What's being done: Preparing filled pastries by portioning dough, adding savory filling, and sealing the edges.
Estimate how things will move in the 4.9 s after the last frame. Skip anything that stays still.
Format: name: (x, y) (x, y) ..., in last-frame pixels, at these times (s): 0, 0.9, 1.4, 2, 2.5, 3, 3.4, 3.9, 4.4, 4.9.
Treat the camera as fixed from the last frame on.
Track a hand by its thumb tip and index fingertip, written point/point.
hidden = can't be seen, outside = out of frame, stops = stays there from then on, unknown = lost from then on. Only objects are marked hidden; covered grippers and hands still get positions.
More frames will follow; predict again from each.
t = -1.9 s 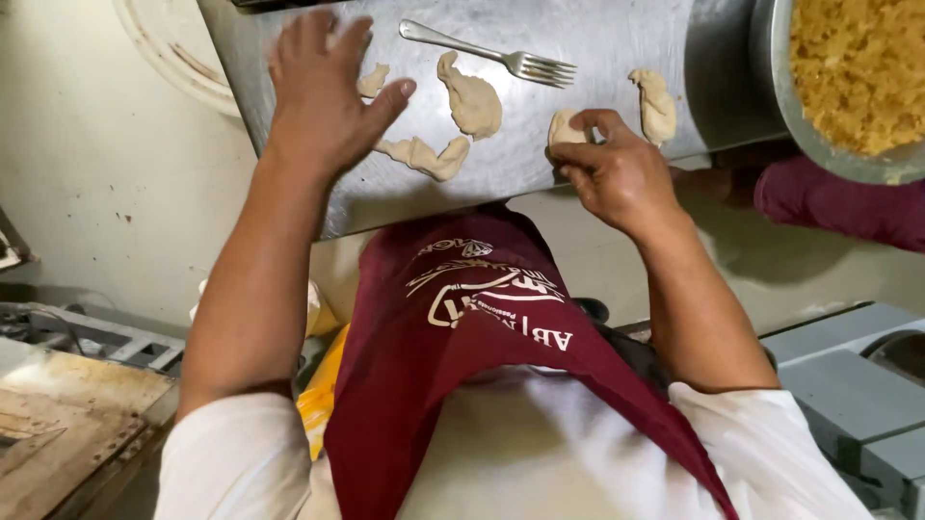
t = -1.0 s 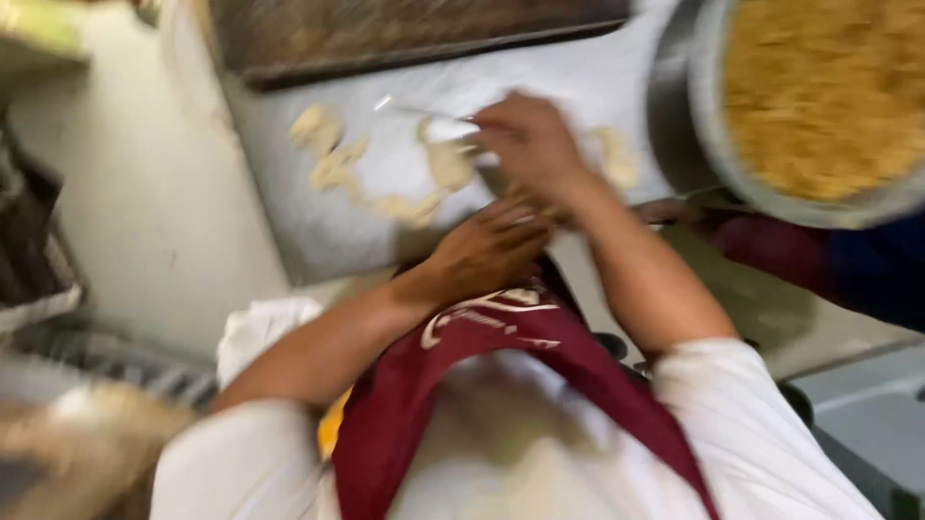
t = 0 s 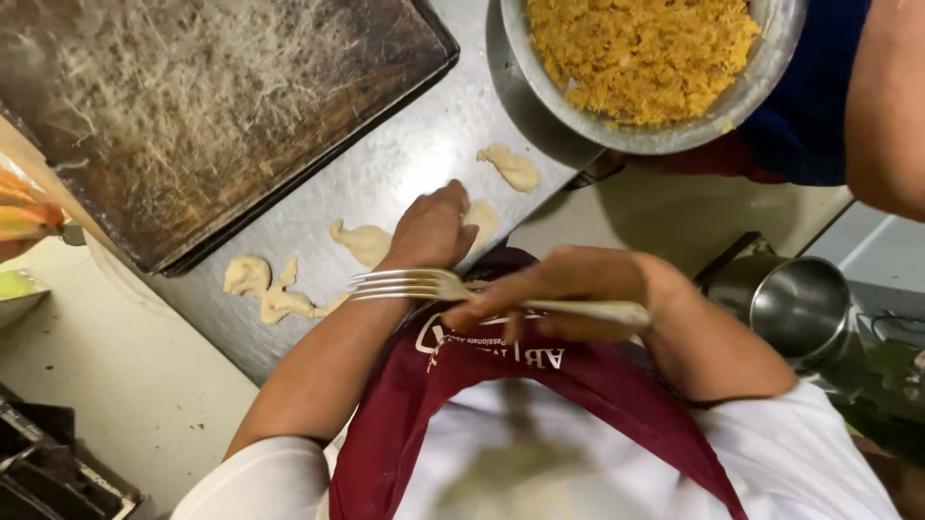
metal fork: (491, 299) (696, 109) (659, 84) (683, 113) (673, 89) (712, 70) stops
piece of pale dough: (480, 222) (467, 185) (488, 118) (508, 122) (590, 67) (518, 149) (470, 199) (465, 214) (449, 225) (460, 222)
left hand: (477, 236)/(465, 214) (480, 170)/(479, 151) (512, 106)/(503, 89) (530, 105)/(522, 93) (613, 25)/(610, 23) (527, 144)/(515, 112) (465, 221)/(444, 176) (461, 223)/(458, 208) (415, 242)/(404, 224) (244, 317)/(201, 306)
right hand: (537, 322)/(473, 311) (770, 130)/(735, 127) (723, 103)/(675, 80) (731, 118)/(703, 95) (743, 100)/(722, 83) (557, 118)/(552, 109) (476, 202)/(466, 186) (474, 208)/(455, 175) (405, 206)/(390, 195) (460, 230)/(437, 211)

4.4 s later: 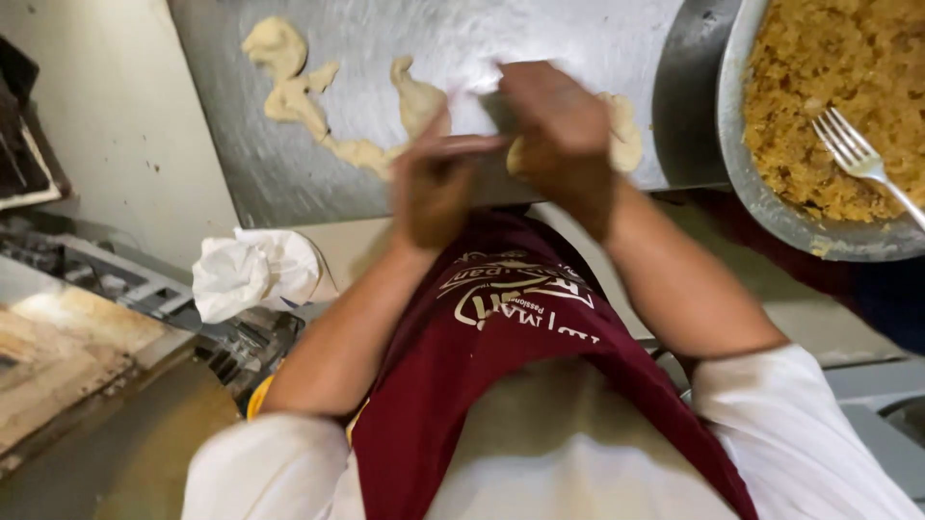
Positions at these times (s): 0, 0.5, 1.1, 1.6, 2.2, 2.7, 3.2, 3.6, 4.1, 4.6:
metal fork: (887, 182) (887, 182) (887, 182) (887, 182) (887, 182) (887, 182) (887, 182) (887, 182) (859, 201) (793, 108)
piece of pale dough: (517, 153) (524, 155) outside hidden hidden hidden hidden outside stops
piece of pale dough: (624, 133) (624, 133) (625, 130) (625, 128) (622, 104) (612, 94) (619, 91) (612, 107) (617, 126) (566, 107)
left hand: (475, 146)/(478, 119) (244, 94)/(200, 46) outside (225, 4)/outside (593, 156)/(622, 123) (583, 193)/(628, 128) (597, 149)/(636, 84) (608, 140)/(652, 67) (616, 105)/(620, 94) (580, 102)/(581, 99)
right hand: (496, 100)/(490, 75) (525, 166)/(516, 129) outside (613, 142)/(649, 105) (640, 130)/(648, 96) (694, 15)/outside (711, 84)/(673, 66) (665, 87)/(658, 67) outside/(910, 245) (838, 134)/(836, 129)

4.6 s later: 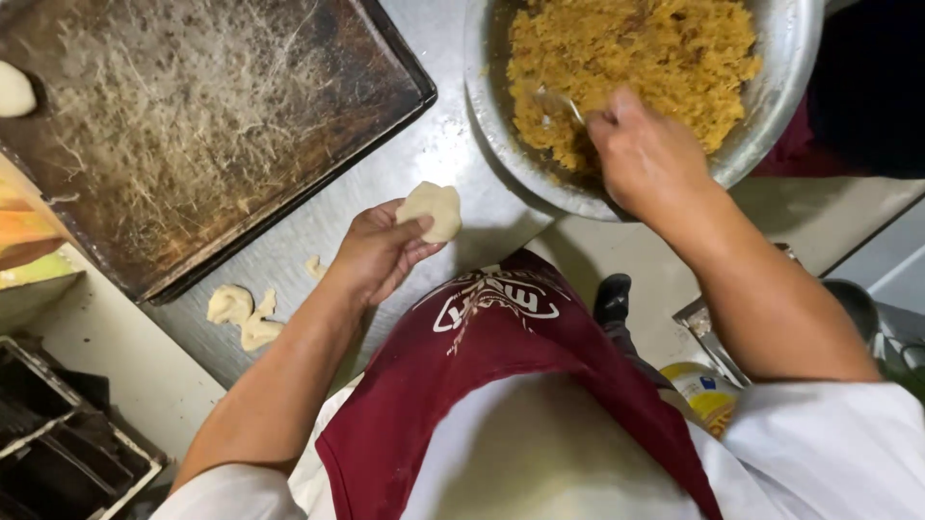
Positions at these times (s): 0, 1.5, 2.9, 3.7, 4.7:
metal fork: (578, 116) (658, 147) (666, 136) stops
piece of pale dough: (431, 212) (570, 149) (406, 249) hidden outside
left hand: (426, 214)/(434, 203) (527, 124)/(547, 121) (424, 238)/(399, 211) (303, 308)/(277, 297) (154, 354)/(130, 339)
right hand: (600, 130)/(602, 122) (676, 164)/(671, 134) (422, 236)/(406, 212) (321, 255)/(329, 248) (72, 80)/outside

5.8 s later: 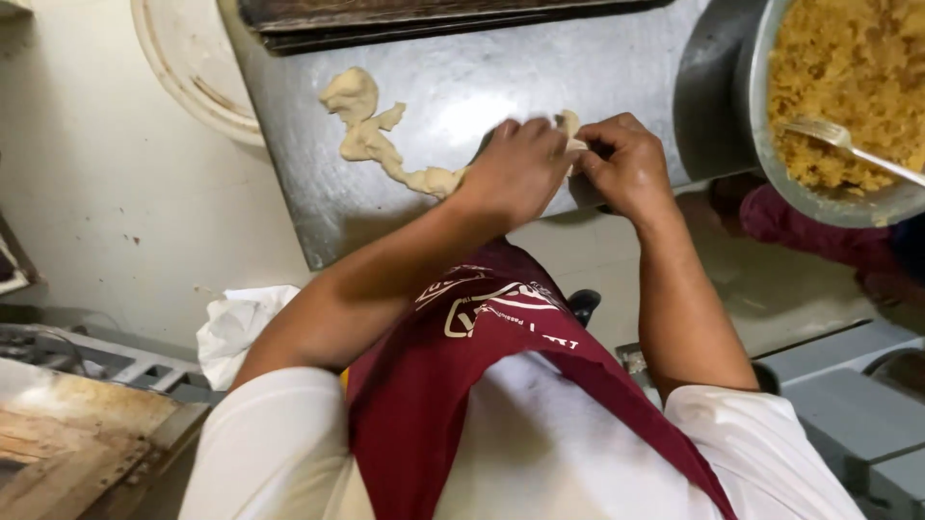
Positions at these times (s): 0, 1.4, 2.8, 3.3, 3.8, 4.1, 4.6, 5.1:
metal fork: (864, 153) (857, 149) (748, 139) (789, 89) (810, 141) (836, 147) (765, 153) (831, 164)
piece of pale dough: (572, 142) (572, 158) (612, 106) (706, 58) (751, 58) (797, 15) (769, 42) (802, 99)
left hand: (560, 173)/(564, 156) (569, 153)/(579, 101) (630, 103)/(623, 92) (729, 51)/(718, 40) (774, 39)/(762, 39) (816, 19)/(803, 4) (786, 38)/(771, 23) (835, 59)/(809, 80)
right hand: (577, 155)/(577, 134) (908, 137)/(906, 124) (800, 171)/(779, 155) (835, 132)/(820, 132) (867, 172)/(860, 149) (903, 182)/(881, 158) (822, 183)/(814, 181) (892, 189)/(902, 166)

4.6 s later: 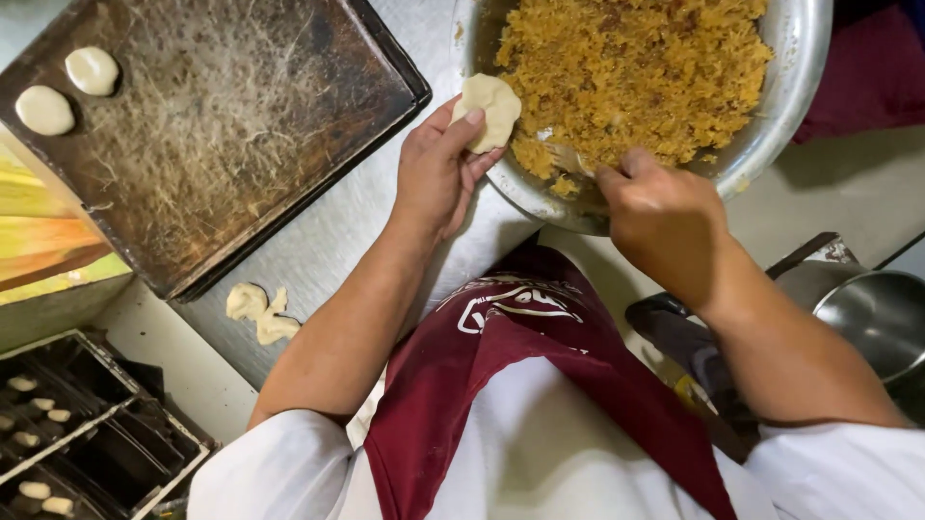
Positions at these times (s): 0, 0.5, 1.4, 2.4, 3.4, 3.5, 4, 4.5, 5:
metal fork: (585, 166) (627, 163) (642, 131) stops
piece of pale dough: (487, 111) (524, 153) (392, 218) (408, 229) (360, 189) (292, 132) hidden hidden hidden
strip of pale dough: (320, 329) (320, 329) (320, 329) (320, 329) (320, 329) (320, 329) (320, 329) (291, 350) (419, 244)
left hand: (478, 119)/(483, 93) (506, 129)/(531, 129) (393, 273)/(336, 187) (397, 250)/(381, 217) (146, 338)/(120, 321) (145, 341)/(117, 322) (221, 353)/(218, 343) (278, 352)/(269, 345) (427, 305)/(425, 263)
right hand: (616, 194)/(616, 191) (663, 185)/(650, 167) (374, 257)/(355, 233) (403, 234)/(381, 206) (321, 202)/(305, 181) (244, 152)/(213, 131) (261, 224)/(253, 217) (714, 365)/(667, 338) (404, 234)/(397, 213)

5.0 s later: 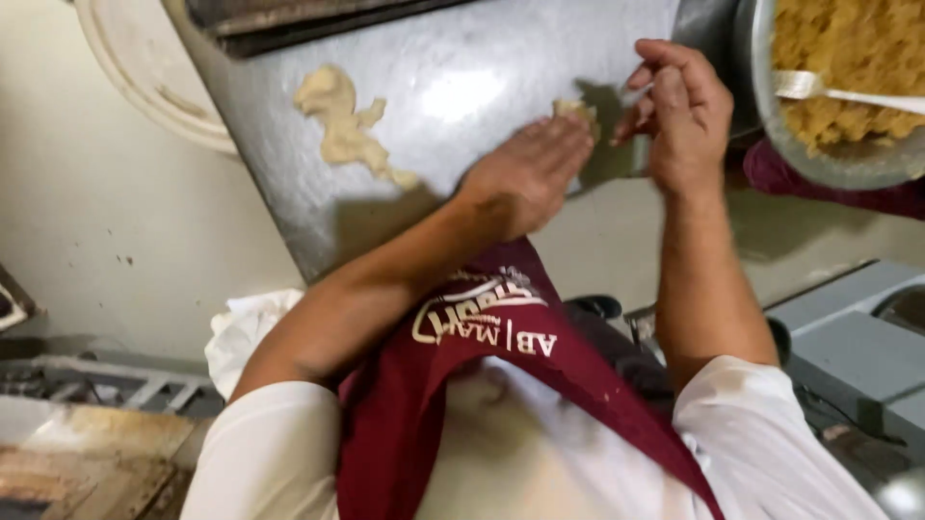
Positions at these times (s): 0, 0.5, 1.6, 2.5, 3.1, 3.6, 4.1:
metal fork: (853, 95) (853, 95) (833, 53) (819, 127) (813, 114) (804, 86) (804, 86)
strip of pale dough: (575, 116) (588, 113) (532, 114) (783, 20) (800, 61) (607, 112) (581, 127)
left hand: (562, 187)/(583, 137) (582, 169)/(600, 119) (528, 137)/(535, 107) outside/(779, 6) (821, 116)/(820, 38) (614, 177)/(599, 35) (570, 120)/(572, 110)
right hand: (657, 74)/(637, 51) (776, 86)/(770, 70) (880, 73)/(866, 51) (919, 134)/(917, 98) (908, 119)/(916, 78) (624, 140)/(628, 103) (592, 133)/(589, 107)

